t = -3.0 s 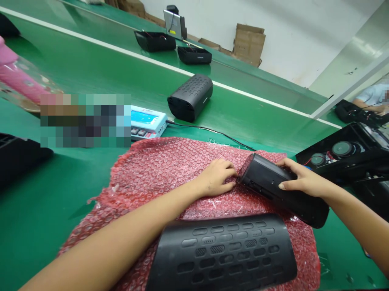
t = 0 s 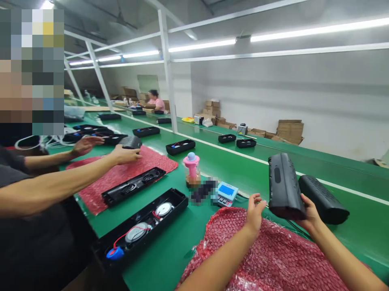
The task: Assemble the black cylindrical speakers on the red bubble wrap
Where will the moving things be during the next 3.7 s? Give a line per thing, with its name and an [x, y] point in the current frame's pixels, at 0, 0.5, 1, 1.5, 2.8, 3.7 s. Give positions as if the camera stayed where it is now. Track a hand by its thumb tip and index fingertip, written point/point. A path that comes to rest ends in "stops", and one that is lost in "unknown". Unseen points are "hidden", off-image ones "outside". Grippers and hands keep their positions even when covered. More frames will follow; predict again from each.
black cylindrical speaker: [284, 187] [290, 217] [293, 224] stops
left hand: [264, 203]/[260, 196] [298, 222]/[279, 193] [302, 234]/[273, 197] [301, 232]/[272, 198] [303, 233]/[277, 199] [304, 234]/[278, 199]
right hand: [295, 192]/[281, 198] [300, 220]/[292, 197] [296, 219]/[295, 200] [298, 219]/[295, 200] [305, 210]/[297, 199] [296, 222]/[296, 201]

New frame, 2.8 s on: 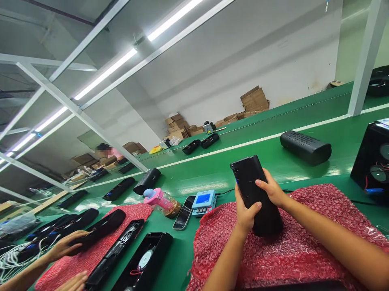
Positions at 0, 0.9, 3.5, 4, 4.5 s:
black cylindrical speaker: [257, 196] [258, 197] [245, 191] [252, 194] [256, 197]
left hand: [261, 202]/[240, 181] [262, 202]/[241, 180] [262, 212]/[241, 179] [258, 210]/[240, 179] [256, 206]/[240, 179]
right hand: [256, 180]/[255, 170] [254, 194]/[256, 172] unknown

